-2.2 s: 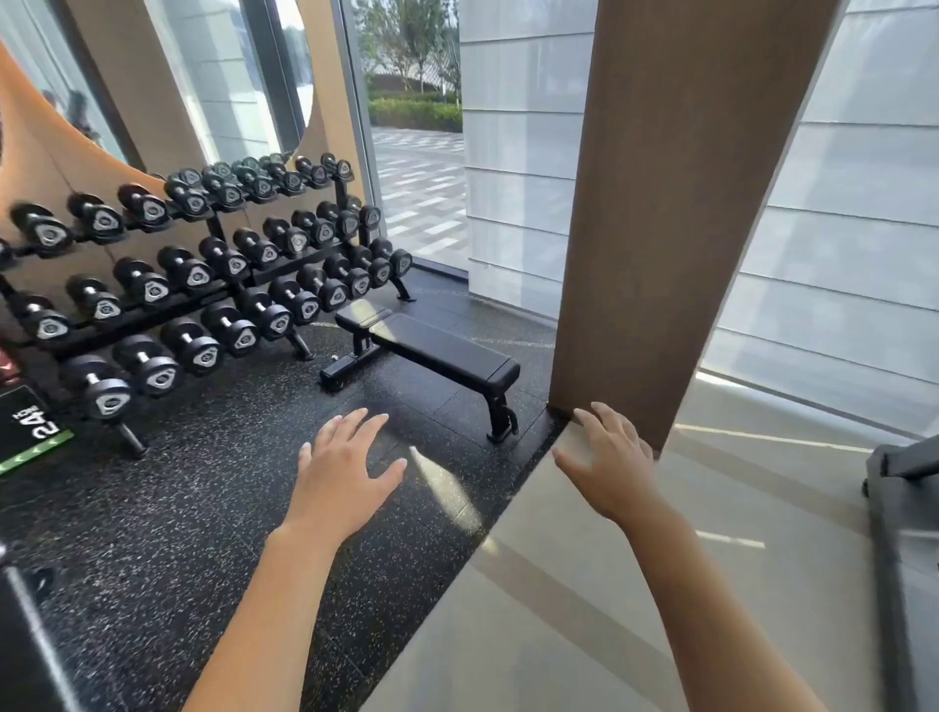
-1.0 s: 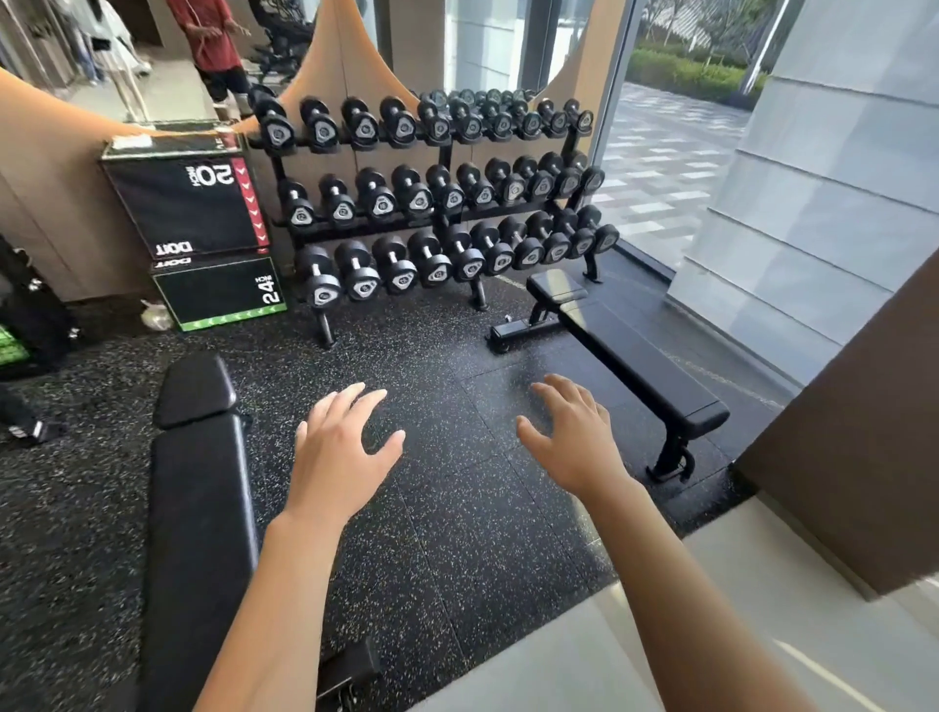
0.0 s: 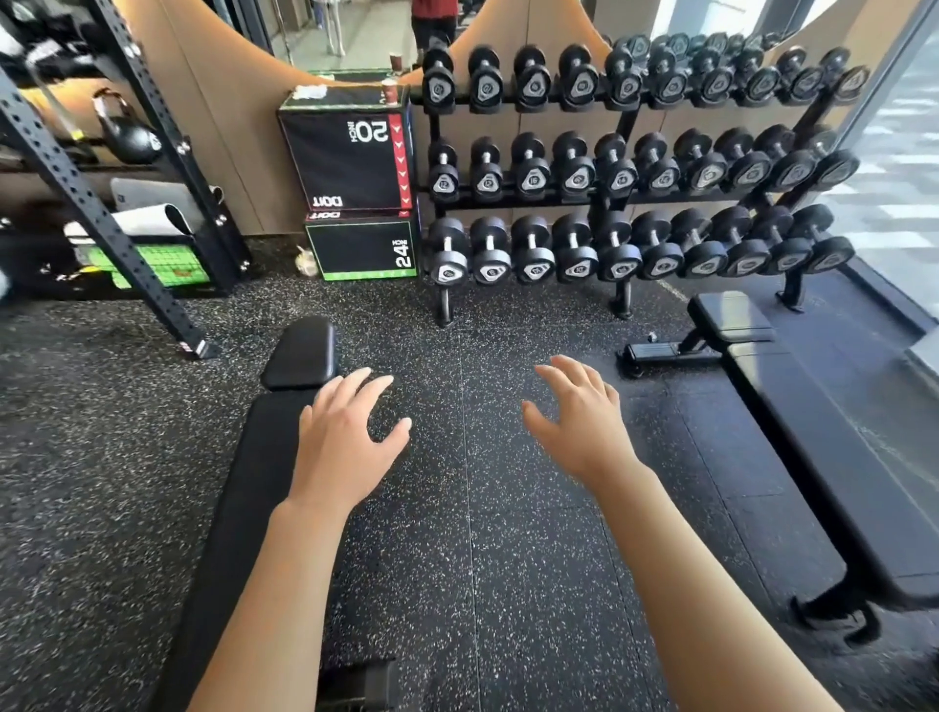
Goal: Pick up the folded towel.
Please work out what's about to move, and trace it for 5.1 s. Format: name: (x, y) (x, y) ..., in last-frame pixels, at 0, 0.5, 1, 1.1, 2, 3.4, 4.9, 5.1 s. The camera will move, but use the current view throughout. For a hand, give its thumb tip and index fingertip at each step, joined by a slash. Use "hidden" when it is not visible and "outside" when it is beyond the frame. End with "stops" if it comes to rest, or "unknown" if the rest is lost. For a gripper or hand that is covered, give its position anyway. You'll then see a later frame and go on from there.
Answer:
left hand: (405, 417)/(388, 376) (378, 334)/(363, 305) (340, 243)/(329, 219) (342, 233)/(330, 210) (395, 152)/(382, 138) (353, 92)/(343, 83) (286, 62)/(280, 56) (284, 62)/(278, 56)
right hand: (525, 401)/(541, 365) (478, 325)/(491, 301) (426, 242)/(442, 225) (428, 232)/(444, 216) (460, 153)/(466, 144) (398, 98)/(403, 94) (321, 68)/(326, 64) (318, 68)/(322, 65)

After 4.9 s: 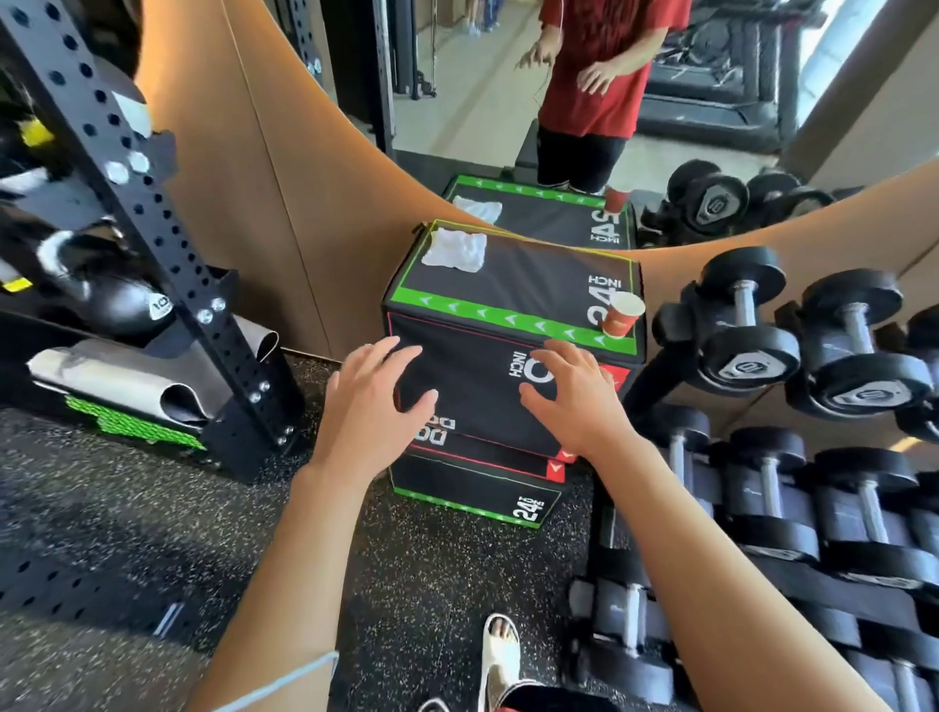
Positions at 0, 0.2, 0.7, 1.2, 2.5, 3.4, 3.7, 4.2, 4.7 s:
white towel: (456, 250) (456, 250) (456, 250) (456, 250) (472, 266) (494, 297) (493, 302) (484, 308) (468, 311)
left hand: (430, 387)/(416, 346) (425, 357)/(412, 321) (447, 270)/(435, 247) (450, 247)/(443, 227) (449, 268)/(454, 255) (469, 302)/(473, 292) (473, 302)/(475, 292) (473, 300)/(475, 290) (449, 293)/(447, 286)
right hand: (522, 385)/(533, 354) (508, 357)/(518, 331) (504, 281)/(510, 263) (490, 255)/(496, 244) (477, 286)/(471, 278) (482, 300)/(489, 282) (484, 296)/(492, 282) (483, 305)/(489, 293) (476, 296)/(480, 293)

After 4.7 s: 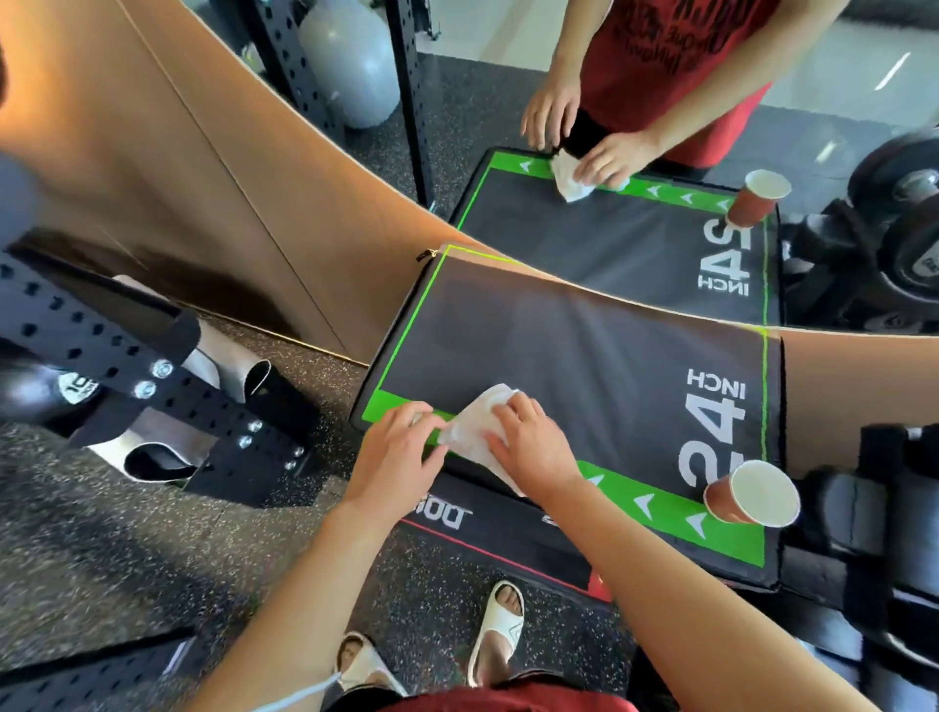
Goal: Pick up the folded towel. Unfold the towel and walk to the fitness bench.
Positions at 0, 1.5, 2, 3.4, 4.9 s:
white towel: (481, 430) outside outside hidden hidden
left hand: (440, 444)/(440, 426) outside outside unknown
right hand: (490, 433)/(500, 415) outside outside unknown

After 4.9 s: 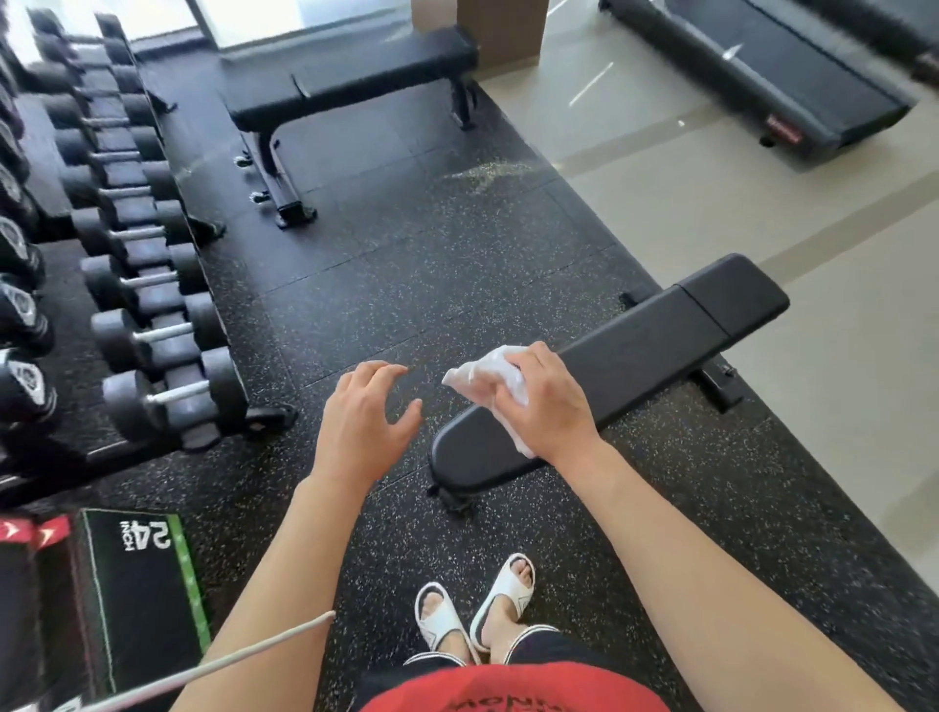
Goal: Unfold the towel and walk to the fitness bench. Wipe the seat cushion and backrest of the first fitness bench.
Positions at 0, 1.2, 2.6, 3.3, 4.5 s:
white towel: (491, 380) (514, 356) (426, 450) (434, 443) (455, 430)
left hand: (417, 402)/(401, 371) (466, 398)/(443, 377) (451, 494)/(426, 476) (454, 493)/(438, 478) (452, 475)/(444, 463)
right hand: (499, 384)/(508, 364) (518, 353)/(519, 339) (435, 448)/(429, 442) (426, 439)/(425, 435) (446, 426)/(451, 421)

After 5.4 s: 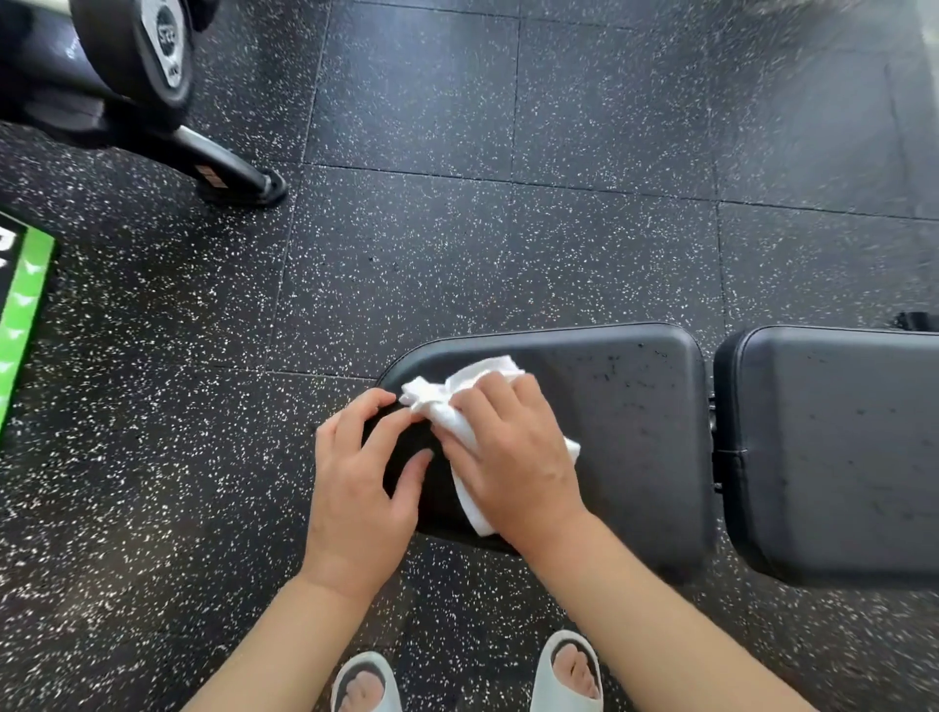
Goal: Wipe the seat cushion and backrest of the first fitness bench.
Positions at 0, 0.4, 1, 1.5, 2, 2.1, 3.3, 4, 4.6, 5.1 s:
white towel: (465, 415) (514, 373) (554, 409) (527, 477) (511, 360) (546, 360) (602, 420) (650, 516) (662, 423) (586, 327)
left hand: (417, 454)/(417, 415) (419, 457)/(420, 420) (417, 462)/(415, 418) (419, 408)/(426, 356) (453, 415)/(447, 369) (454, 415)/(449, 371) (454, 413)/(452, 368) (457, 414)/(454, 369) (454, 413)/(450, 369) (450, 417)/(445, 372)
right hand: (443, 413)/(445, 410) (496, 353)/(489, 345) (540, 412)/(550, 401) (507, 499)/(510, 492) (494, 348)/(493, 340) (537, 345)/(528, 338) (597, 417)/(594, 407) (636, 520)/(632, 508) (651, 417)/(645, 408) (578, 298)/(590, 302)

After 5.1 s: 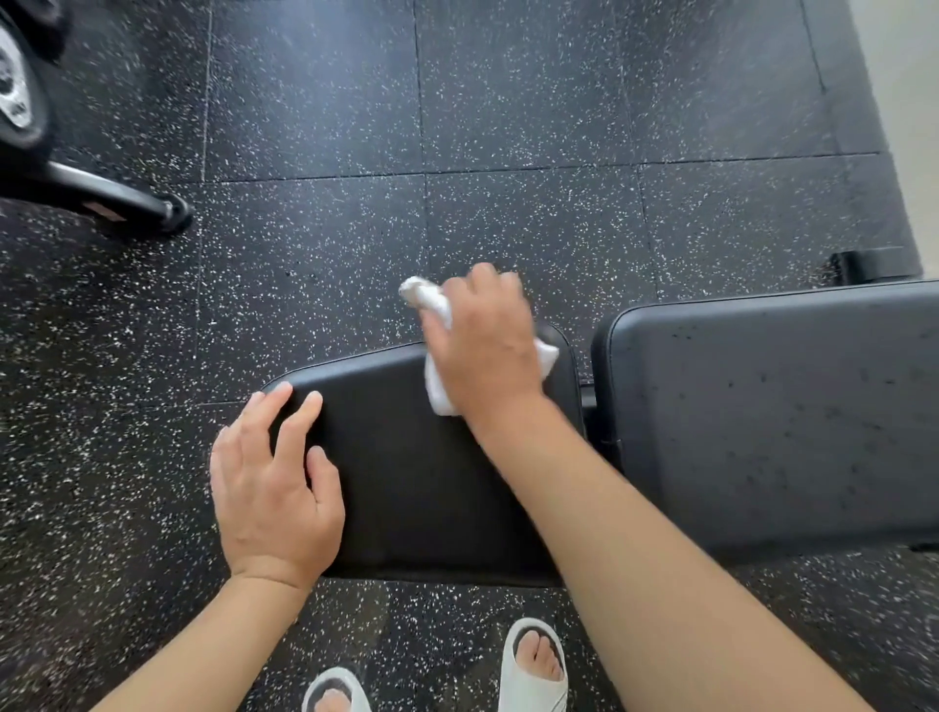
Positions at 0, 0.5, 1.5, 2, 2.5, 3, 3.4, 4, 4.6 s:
white towel: (445, 335) (490, 347) (310, 386) (352, 413) (332, 504) (321, 534) (371, 372) (481, 339) (508, 323)
left hand: (309, 449)/(304, 402) (316, 451)/(307, 402) (246, 473)/(244, 434) (229, 507)/(222, 477) (179, 544)/(165, 509) (166, 549)/(162, 510) (323, 462)/(312, 413) (385, 427)/(368, 384) (390, 432)/(374, 387)
right hand: (429, 307)/(448, 307) (481, 320)/(495, 325) (295, 385)/(297, 377) (350, 418)/(340, 396) (341, 524)/(320, 504) (328, 558)/(304, 535) (358, 371)/(359, 358) (456, 317)/(464, 322) (488, 315)/(481, 324)

